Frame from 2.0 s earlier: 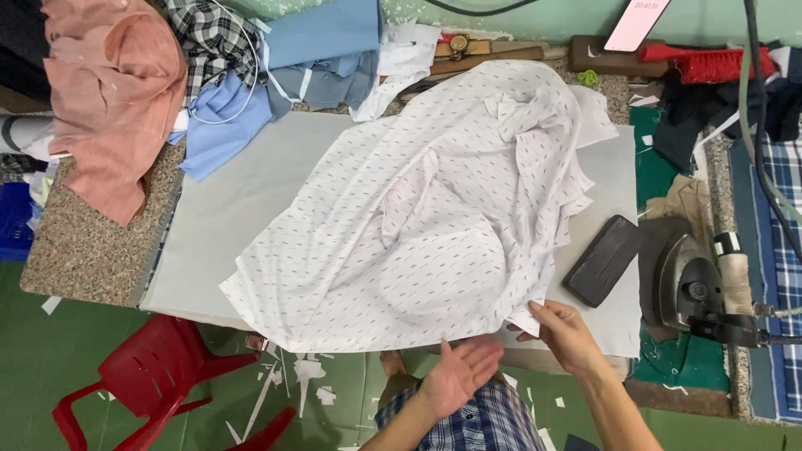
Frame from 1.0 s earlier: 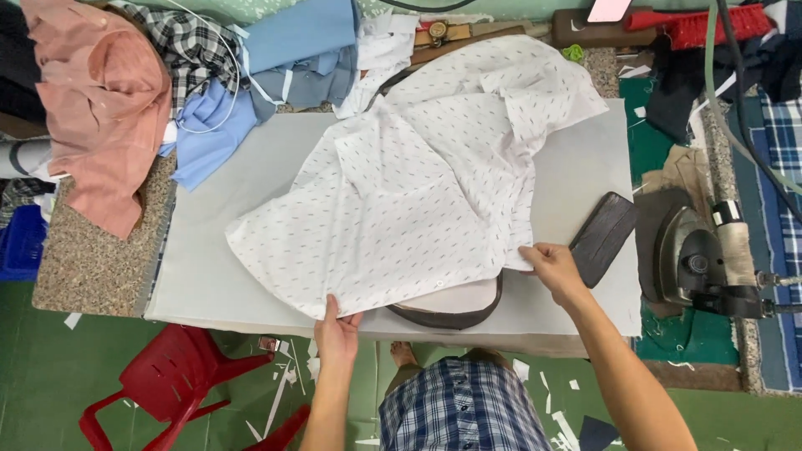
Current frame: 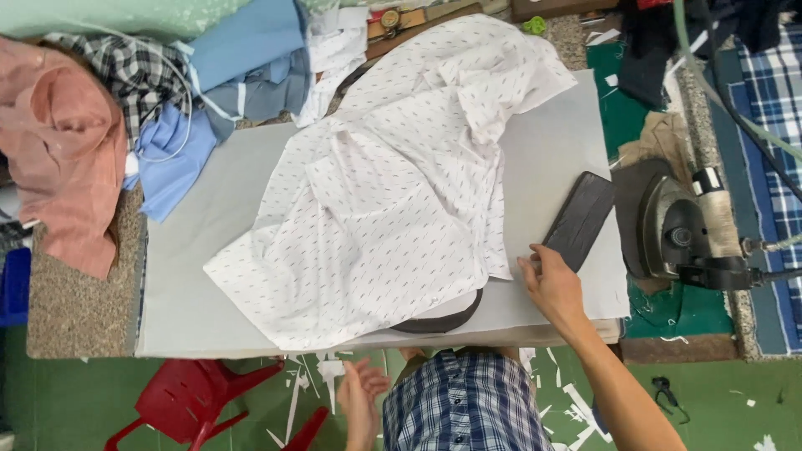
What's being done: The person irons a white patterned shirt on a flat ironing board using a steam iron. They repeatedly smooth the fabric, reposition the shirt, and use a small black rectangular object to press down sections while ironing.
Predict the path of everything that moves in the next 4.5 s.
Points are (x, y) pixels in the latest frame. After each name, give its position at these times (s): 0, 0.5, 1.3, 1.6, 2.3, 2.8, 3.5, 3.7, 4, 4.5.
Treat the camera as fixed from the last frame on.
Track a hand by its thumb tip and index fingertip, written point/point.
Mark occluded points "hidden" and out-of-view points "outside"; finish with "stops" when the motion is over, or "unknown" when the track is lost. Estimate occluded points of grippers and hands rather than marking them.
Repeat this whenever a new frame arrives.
steam iron: (687, 236) (684, 234) (503, 338) (474, 313) (480, 292) (487, 307) (686, 259) (670, 235) (667, 232) (677, 224)
black rectangular block: (578, 223) (578, 223) (578, 223) (578, 223) (578, 223) (578, 223) (591, 204) (585, 214) (539, 249) (577, 242)
left hand: (347, 366)/(372, 359) (452, 307)/(452, 298) (439, 295)/(475, 244) (430, 296)/(443, 244) (428, 310)/(435, 236) (429, 309)/(434, 237) (637, 242)/(582, 194) (598, 237)/(590, 204) (553, 282)/(533, 243) (578, 268)/(564, 233)
right hand: (522, 263)/(532, 249) (699, 222)/(720, 221) (509, 333)/(536, 328) (466, 299)/(490, 296) (462, 283)/(486, 287) (473, 296)/(496, 298) (692, 227)/(725, 229) (672, 196)/(702, 204) (676, 205)/(700, 201) (689, 202)/(708, 188)

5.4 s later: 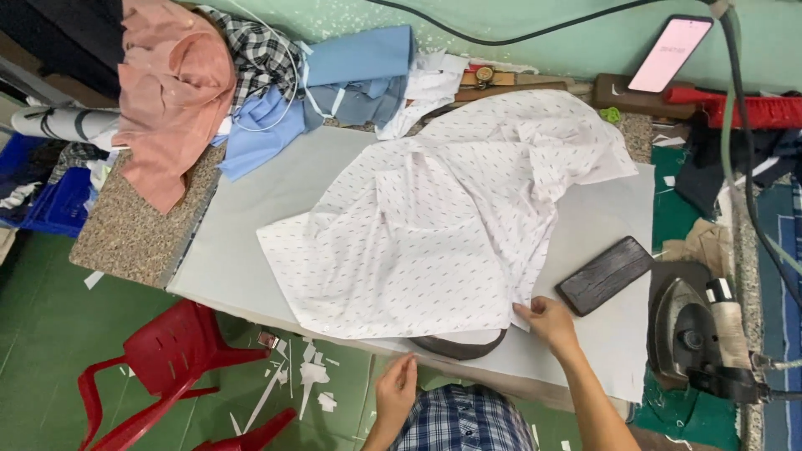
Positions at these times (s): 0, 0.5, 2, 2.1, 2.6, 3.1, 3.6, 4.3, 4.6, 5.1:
white patterned shirt: (445, 213) (444, 214) (470, 234) (484, 245) (482, 239) stops
black rectangular block: (604, 276) (604, 276) (604, 276) (604, 276) (604, 276) (604, 276) (604, 276) (604, 276) (613, 259) (689, 242)
left hand: (415, 366)/(414, 354) (352, 310)/(352, 313) (284, 345)/(292, 328) (324, 377)/(325, 405) (419, 349)/(419, 336) (416, 289)/(402, 269) (454, 299)/(455, 258) (524, 294)/(527, 266) (632, 291)/(622, 247) (730, 239)/(688, 191)
right hand: (515, 306)/(538, 318) (547, 260)/(539, 258) (624, 314)/(651, 335) (636, 344)/(662, 362) (478, 328)/(488, 314) (467, 275)/(471, 262) (456, 293)/(468, 275) (555, 340)/(565, 325) (692, 369)/(713, 360) (719, 359)/(728, 347)

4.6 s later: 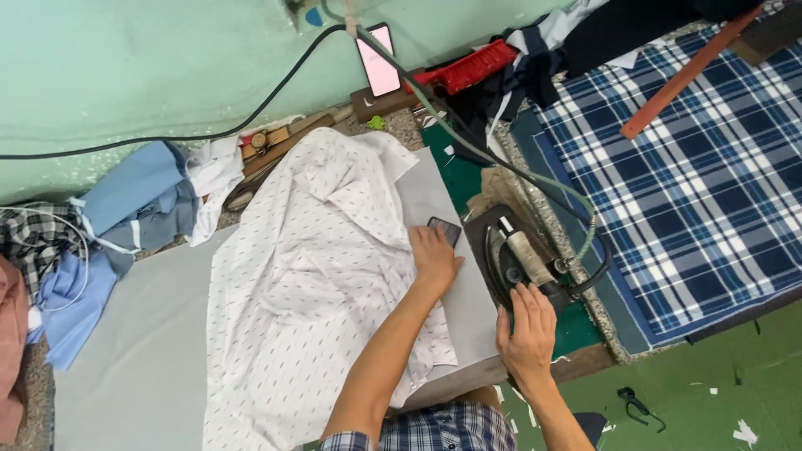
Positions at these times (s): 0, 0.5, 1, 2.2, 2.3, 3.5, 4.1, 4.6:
steam iron: (520, 266) (516, 266) (485, 307) (280, 364) (276, 363) (487, 303) (513, 275) (511, 278)
black rectangular block: (441, 236) (453, 205) (191, 429) (170, 437) (171, 444) (329, 358) (330, 356) (144, 425)
left hand: (463, 255)/(438, 223) (464, 194)/(426, 168) (147, 431)/(188, 393) (133, 436)/(181, 401) (137, 441)/(180, 407) (349, 371)/(341, 343) (351, 368)/(342, 339) (165, 420)/(141, 402)
right hand: (504, 307)/(513, 291) (533, 280)/(536, 265) (461, 296)/(490, 269) (242, 361)/(266, 350) (238, 363)/(260, 351) (469, 283)/(496, 273) (521, 303)/(523, 276) (407, 398)/(411, 403)

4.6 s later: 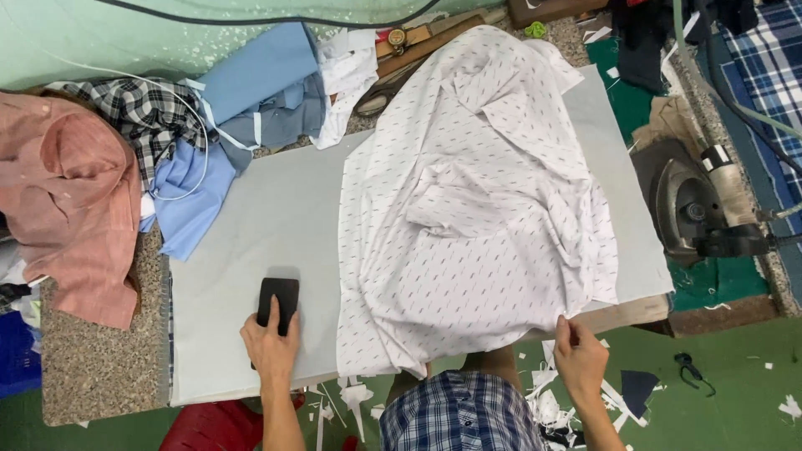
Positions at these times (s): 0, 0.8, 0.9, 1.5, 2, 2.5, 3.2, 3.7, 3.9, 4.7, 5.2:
white patterned shirt: (476, 207) (467, 211) (466, 217) (443, 222) (437, 215) stops
steam iron: (699, 210) (699, 210) (699, 210) (699, 210) (699, 210) (699, 210) (694, 215) (467, 271) (466, 272) (705, 229) (709, 205)
black rectangular block: (274, 319) (248, 311) stops
left hand: (297, 317)/(275, 297) (342, 351)/(341, 333) (324, 348)/(319, 328) (198, 329)/(199, 339) (430, 305)/(407, 275) (464, 290)/(438, 257) (488, 305)/(457, 272) (440, 309)/(392, 285) (442, 314)/(390, 288) (500, 281)/(458, 256) (513, 312)/(477, 281)
right hand: (561, 321)/(557, 328) (579, 278)/(625, 261) (584, 279)/(602, 283) (608, 258)/(602, 257) (544, 274)/(568, 250) (505, 262)/(516, 237) (691, 195)/(702, 191) (441, 288)/(459, 267) (443, 285)/(463, 265) (696, 201)/(711, 211) (666, 171)/(697, 147)

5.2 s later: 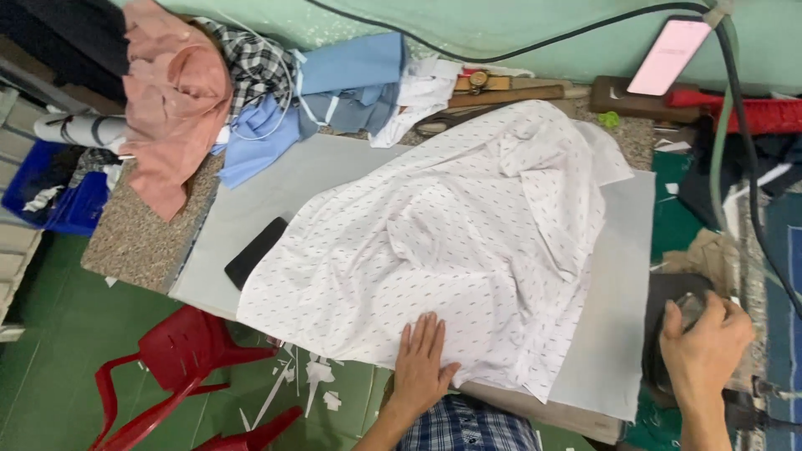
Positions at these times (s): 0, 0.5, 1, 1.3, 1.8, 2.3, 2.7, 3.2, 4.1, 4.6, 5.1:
white patterned shirt: (451, 251) (451, 251) (451, 251) (451, 251) (472, 256) (480, 250) (503, 261) (514, 232) (505, 290) (379, 294) (402, 326)
steam iron: (695, 357) hidden hidden hidden (672, 346) stops
black rectangular block: (254, 253) (245, 248) (216, 246) (159, 236) (148, 233) stops
black and white oval pressing pad: hidden hidden hidden hidden hidden (375, 307) (393, 310) (178, 237) (154, 239) (140, 240) (140, 240)
left hand: (461, 363)/(442, 320) (240, 269)/(242, 250) (236, 272)/(240, 253) (223, 270)/(211, 256) (335, 360)/(350, 346) (379, 299)/(389, 283) (385, 302)/(388, 289) (115, 271)/(131, 292) (498, 258)/(514, 250) (224, 206)/(215, 196) (310, 264)/(315, 239)
right hand: (672, 306)/(712, 296) (399, 285)/(412, 267) (371, 300)/(386, 281) (382, 307)/(397, 291) (354, 317)/(352, 321) (477, 337)/(485, 327) (528, 319)/(524, 332) (518, 257)/(532, 251) unknown

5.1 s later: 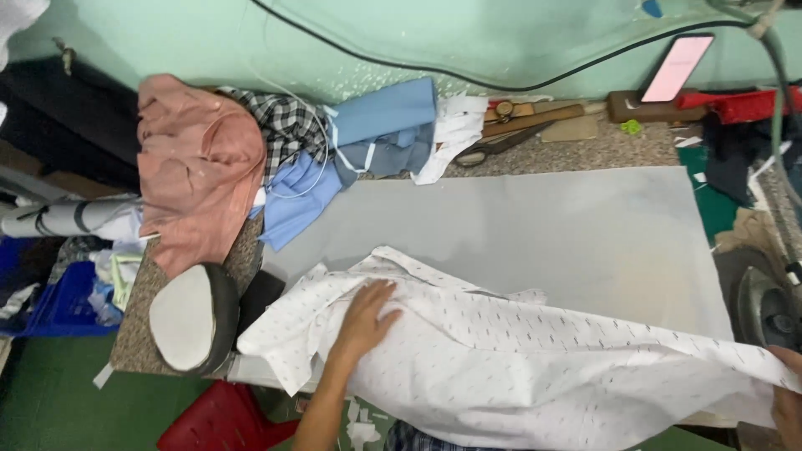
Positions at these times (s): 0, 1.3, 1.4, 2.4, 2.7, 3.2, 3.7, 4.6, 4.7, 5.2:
white patterned shirt: (489, 357) (467, 74) (503, 158) (478, 247) (478, 247) (475, 243) (469, 237) (482, 250) stops
left hand: (400, 310)/(394, 284) (8, 28)/outside (157, 188)/(153, 175) (422, 342)/(418, 322) (401, 305)/(377, 292) (395, 285)/(375, 269) (382, 236)/(364, 220) (427, 296)/(407, 269) (445, 307)/(427, 278) (675, 357)/(654, 314)

